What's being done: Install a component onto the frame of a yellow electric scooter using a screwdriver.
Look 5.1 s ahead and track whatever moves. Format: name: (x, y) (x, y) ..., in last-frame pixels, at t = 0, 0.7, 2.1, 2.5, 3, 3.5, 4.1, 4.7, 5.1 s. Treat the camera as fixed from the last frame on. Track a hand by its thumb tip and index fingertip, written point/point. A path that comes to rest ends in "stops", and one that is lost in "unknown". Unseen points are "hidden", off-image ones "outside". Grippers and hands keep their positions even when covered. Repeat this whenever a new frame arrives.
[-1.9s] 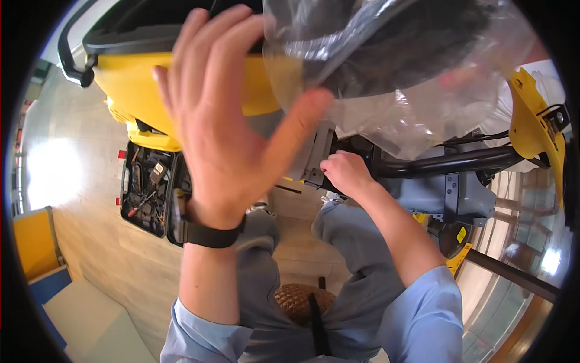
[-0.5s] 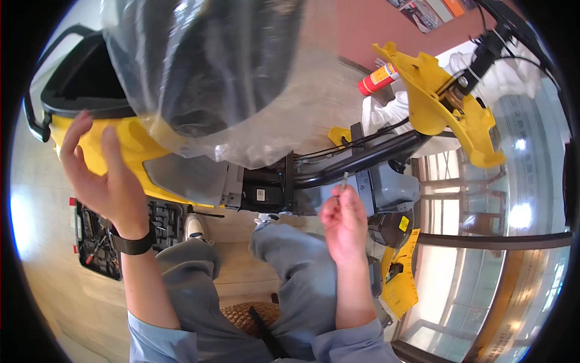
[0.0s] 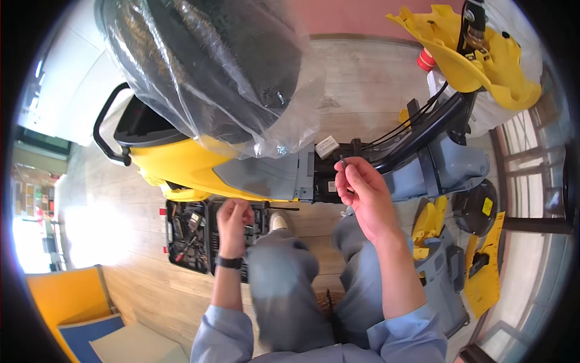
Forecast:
black oval instrument display housing: hidden hidden (181, 223) (185, 223) (182, 224) (196, 228) (229, 228) (220, 230) (207, 225)
tinted oval display cover: hidden hidden hidden hidden hidden (196, 225) (232, 226) (222, 229) (209, 223)
left hand: (244, 201)/(247, 206) (285, 215)/(291, 217) (189, 231)/(176, 228) (192, 230)/(177, 227) (190, 230)/(177, 228) (204, 232)/(192, 233) (216, 254)/(206, 249) (232, 257)/(232, 257) (212, 253)/(212, 253)
right hand: (352, 165)/(339, 166) (371, 171)/(367, 187) (261, 231)/(261, 227) (263, 228)/(263, 225) (262, 227)/(261, 221) (213, 219)/(214, 220) (236, 208)/(228, 216) (223, 209)/(218, 218) (205, 200)/(199, 209)

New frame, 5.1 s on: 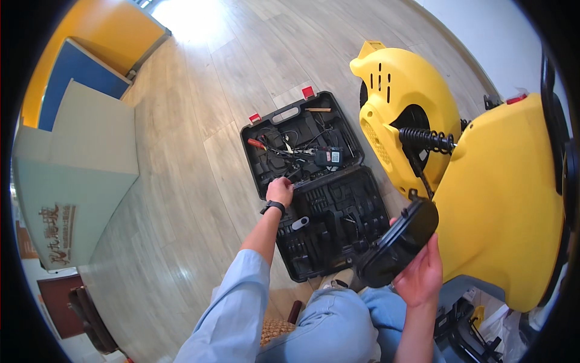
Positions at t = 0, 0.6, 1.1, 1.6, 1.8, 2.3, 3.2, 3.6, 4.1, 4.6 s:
black oval instrument display housing: (393, 240) (370, 244) (371, 245) (368, 246) (366, 246) (374, 243) (374, 244) (374, 239) (416, 260) hidden
tinted oval display cover: (400, 245) (374, 248) (374, 249) (371, 249) (370, 250) (378, 246) (378, 247) (378, 242) (419, 262) hidden
left hand: (290, 185)/(288, 183) (337, 162)/(337, 143) (348, 158)/(349, 158) (352, 155)/(351, 155) (351, 154)/(353, 155) (311, 206)/(314, 204) (311, 203)/(313, 201) (312, 203)/(313, 200) (354, 248)/(358, 267) unknown
right hand: (435, 232)/(410, 214) (402, 239)/(380, 229) (401, 240)/(377, 231) unknown

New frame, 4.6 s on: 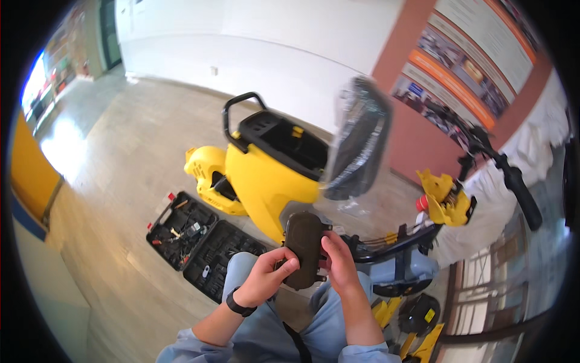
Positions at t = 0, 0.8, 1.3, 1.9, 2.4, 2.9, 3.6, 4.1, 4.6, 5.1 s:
black oval instrument display housing: (303, 249) (383, 239) (393, 238) (383, 241) (388, 235) (384, 240) (384, 236) (382, 236) stops
tinted oval display cover: (303, 250) (384, 238) (394, 236) (381, 239) (389, 236) (389, 243) (400, 243) (390, 239) (391, 238) (385, 235)
left hand: (300, 261)/(300, 267) (376, 248)/(374, 258) (387, 242)/(383, 252) (377, 254)/(366, 247) (379, 245)/(374, 237) (381, 238)/(384, 228) (379, 235)/(373, 231) (381, 245)/(378, 236) (382, 248)/(378, 239) (383, 243)/(381, 232)
right hand: (324, 238)/(319, 235) (380, 259)/(387, 258) (388, 252)/(393, 253) (416, 247)/(414, 253) (391, 241)/(388, 245) (392, 248)/(391, 245) (393, 254)/(393, 244) (380, 256)/(394, 245) (380, 256)/(393, 245) (375, 251)/(390, 243)

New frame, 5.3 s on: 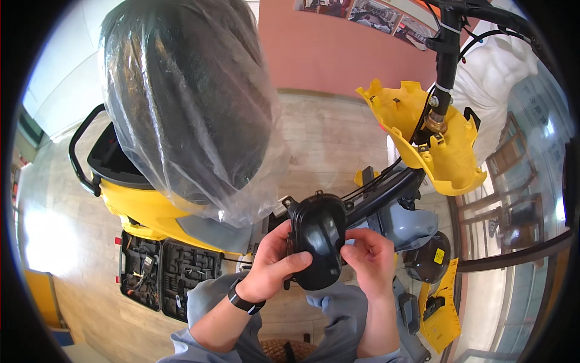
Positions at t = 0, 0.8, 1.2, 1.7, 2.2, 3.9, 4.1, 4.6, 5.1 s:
black oval instrument display housing: (314, 236) (316, 230) (314, 235) (309, 236) (308, 254) (310, 241) (320, 240) (318, 246) (319, 232)
tinted oval display cover: (319, 241) (318, 240) (316, 242) (311, 243) (306, 256) (312, 244) (335, 243) (333, 247) (329, 233)
black-handled screwdriver: (287, 281) hidden hidden (277, 278) hidden (282, 280) (277, 269) (284, 281) (287, 285)
left hand: (309, 258)/(313, 222) (315, 251)/(309, 226) (315, 250)/(304, 231) (293, 228)/(301, 225) (289, 225)/(302, 230) (293, 227)/(298, 221) (267, 218)/(284, 222) (309, 264)/(323, 229) (316, 253)/(309, 242)
right hand: (337, 250)/(342, 234) (328, 253)/(336, 239) (326, 251)/(332, 241) (320, 249)/(330, 243) (336, 245)/(341, 227) (318, 256)/(322, 246) (339, 254)/(334, 237) (339, 258)/(332, 238) (323, 257)/(336, 234)

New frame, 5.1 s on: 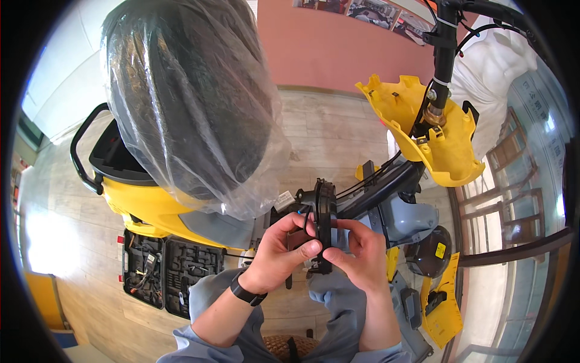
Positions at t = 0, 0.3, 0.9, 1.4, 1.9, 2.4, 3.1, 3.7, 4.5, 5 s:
black oval instrument display housing: (320, 225) (318, 230) (315, 264) (315, 227) (311, 216) (313, 218) (306, 220) (314, 231) (312, 224) (308, 218)
tinted oval display cover: (330, 226) (347, 229) (326, 267) (317, 228) (315, 219) (316, 221) (310, 222) (317, 233) (311, 226) (302, 219)
black-handled screwdriver: (289, 278) (281, 275) (267, 290) (287, 288) (294, 275) (293, 275) (291, 278) (287, 279) (288, 274) (289, 272)
left hand: (317, 246)/(310, 235) (311, 240)/(309, 233) (311, 245)/(325, 244) (285, 227)/(320, 207) (283, 236)/(306, 207) (279, 236)/(305, 204) (278, 244)/(314, 196) (304, 270)/(324, 211) (324, 252)/(323, 237) (315, 235)/(315, 227)
right hand: (324, 250)/(337, 227) (336, 254)/(345, 227) (354, 280)/(335, 245) (345, 252)/(362, 231) (299, 284)/(353, 235) (304, 280)/(354, 240) (301, 278)/(346, 246) (335, 272)/(355, 240) (373, 223)/(369, 222) (365, 218)/(359, 213)

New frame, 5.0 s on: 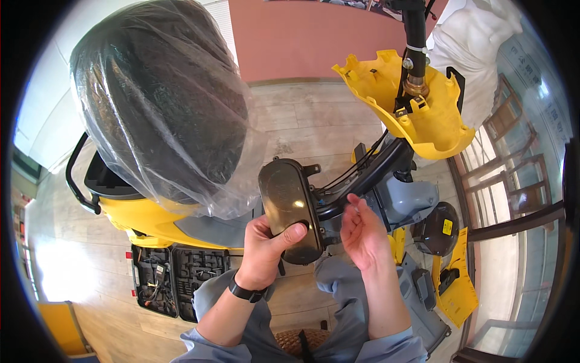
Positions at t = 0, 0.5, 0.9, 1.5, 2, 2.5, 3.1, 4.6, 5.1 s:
black oval instrument display housing: (295, 211) (301, 217) (310, 216) (321, 227) (321, 231) (321, 238) (325, 252) (308, 204) (312, 211)
tinted oval display cover: (288, 212) (301, 219) (316, 223) (326, 233) (326, 239) (325, 244) (329, 258) (309, 206) (314, 213)
black-handled screwdriver: (281, 267) hidden hidden hidden hidden hidden hidden hidden (393, 218)
small screw: hidden (332, 211) (353, 203) (348, 210) (349, 218) (349, 219) (352, 229) hidden hidden
left hand: (302, 227)/(304, 219) (320, 240)/(314, 229) (322, 244)/(305, 237) (317, 247)/(294, 248) (315, 255)/(297, 249) (317, 260)/(292, 254) (320, 281)/(305, 268) (321, 223)/(317, 220) (324, 236)/(316, 225)
right hand: (359, 203)/(352, 199) (360, 199)/(362, 197) (362, 204)/(365, 197) (347, 219)/(353, 210) (347, 231)/(356, 219) (348, 225)/(357, 214) (353, 232)/(353, 223) (293, 247)/(282, 252) (404, 224)/(407, 227)

